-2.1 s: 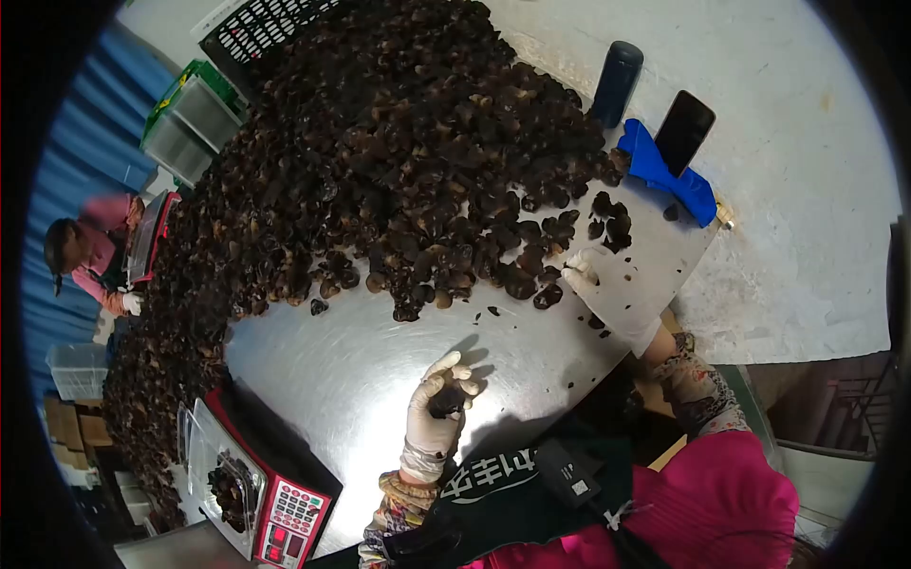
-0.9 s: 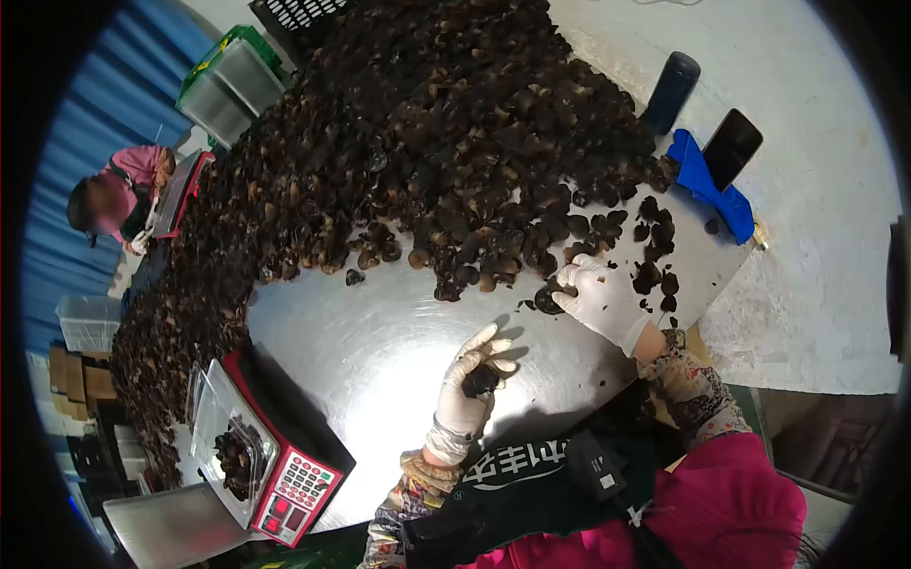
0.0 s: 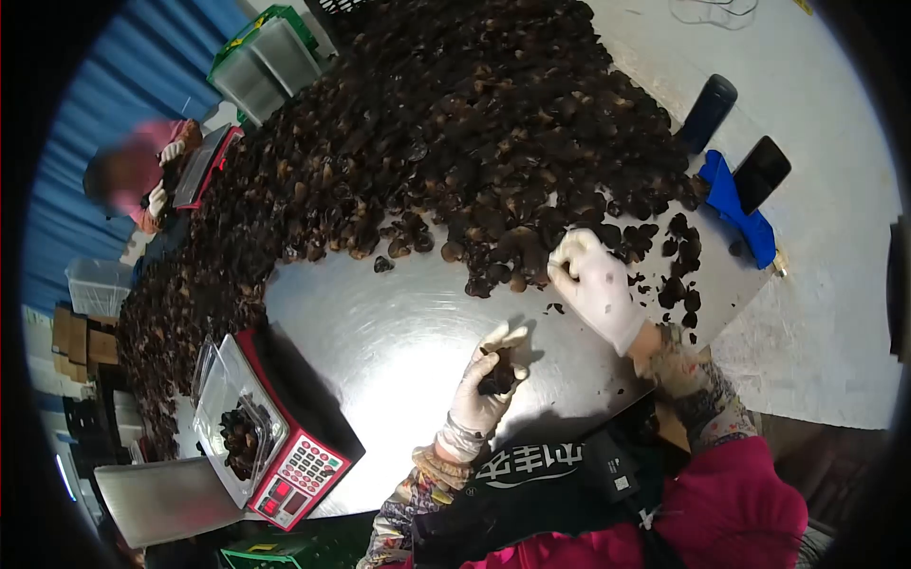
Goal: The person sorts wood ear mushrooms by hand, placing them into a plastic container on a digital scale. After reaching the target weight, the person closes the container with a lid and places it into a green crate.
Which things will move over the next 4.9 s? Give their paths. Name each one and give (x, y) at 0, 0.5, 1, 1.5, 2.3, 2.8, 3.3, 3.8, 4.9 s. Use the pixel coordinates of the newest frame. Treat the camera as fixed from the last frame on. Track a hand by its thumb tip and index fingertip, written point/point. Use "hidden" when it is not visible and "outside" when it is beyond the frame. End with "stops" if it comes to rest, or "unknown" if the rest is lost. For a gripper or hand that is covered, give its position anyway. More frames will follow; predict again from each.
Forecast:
handful of dark wood ear mushrooms: (497, 374) (474, 381) (476, 380) (477, 387) (458, 297) (418, 344) (443, 375) (572, 413) (215, 446)
small bunch of dark wood ear mushrooms: hidden hidden hidden hidden (527, 328) (551, 307) (559, 295) (567, 363) hidden
left hand: (492, 352)/(506, 328) (468, 367)/(483, 330) (470, 370)/(482, 354) (470, 372)/(475, 358) (474, 297)/(452, 283) (433, 332)/(433, 330) (466, 375)/(463, 362) (556, 435)/(569, 418) (212, 447)/(203, 430)
right hand: (553, 272)/(557, 266) (554, 330)/(558, 322) (543, 284)/(548, 275) (510, 330)/(516, 325) (523, 336)/(520, 316) (543, 278)/(529, 293) (532, 281)/(525, 280) (568, 341)/(568, 339) (205, 441)/(198, 413)

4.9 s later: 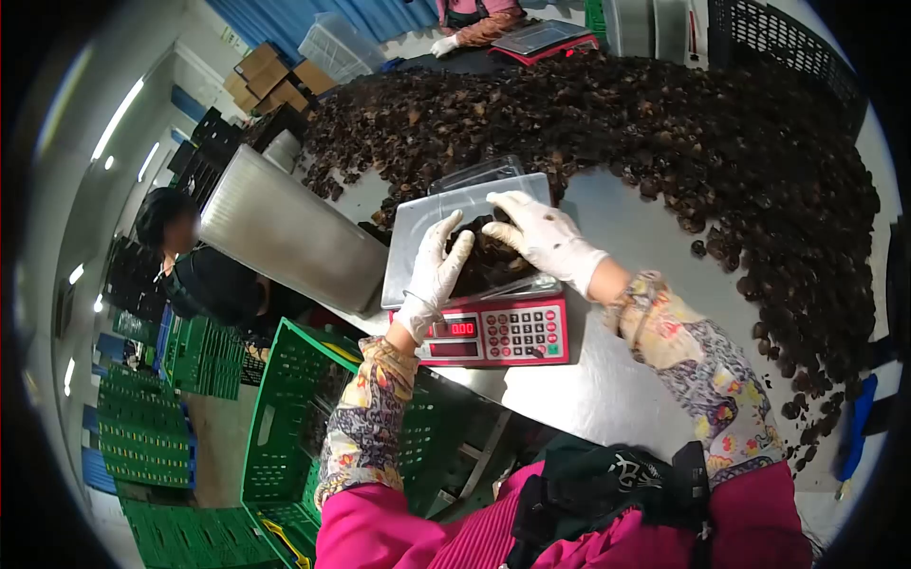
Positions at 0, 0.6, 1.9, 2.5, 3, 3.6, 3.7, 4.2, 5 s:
clear plastic clamshell container filled with mushrooms: (492, 253) (492, 253) (504, 249) (455, 246) (301, 342) (294, 475) (310, 493) hidden hidden
left hand: (467, 237)/(457, 216) (376, 228)/(396, 207) (441, 277)/(434, 243) (397, 309)/(398, 276) (279, 415)/(276, 391) (284, 508)/(283, 501) (299, 514)/(300, 509) (412, 359)/(411, 351) (485, 281)/(483, 275)
right hand: (490, 226)/(495, 200) (523, 218)/(526, 200) (568, 238)/(564, 238) (515, 266)/(517, 234) (340, 367)/(334, 317) (462, 394)/(448, 390) (498, 382)/(483, 376) (679, 414)/(677, 398) (803, 423)/(811, 409)

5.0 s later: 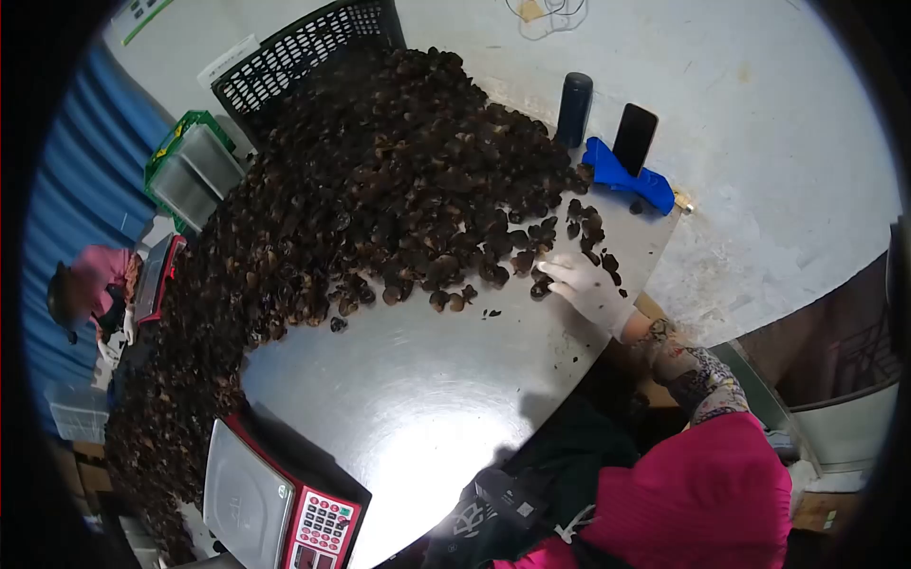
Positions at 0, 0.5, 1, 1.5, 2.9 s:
empty clear plastic clamshell container: hidden hidden (141, 435) (370, 335) (370, 335)
left hand: (261, 532)/(261, 527) (187, 559)/(189, 553) (180, 522)/(188, 512) (401, 446)/(391, 429) (471, 356)/(483, 341)
right hand: (559, 283)/(549, 268) (503, 271)/(510, 258) (542, 239)/(528, 236) (528, 289)/(523, 291) (511, 291)/(514, 289)

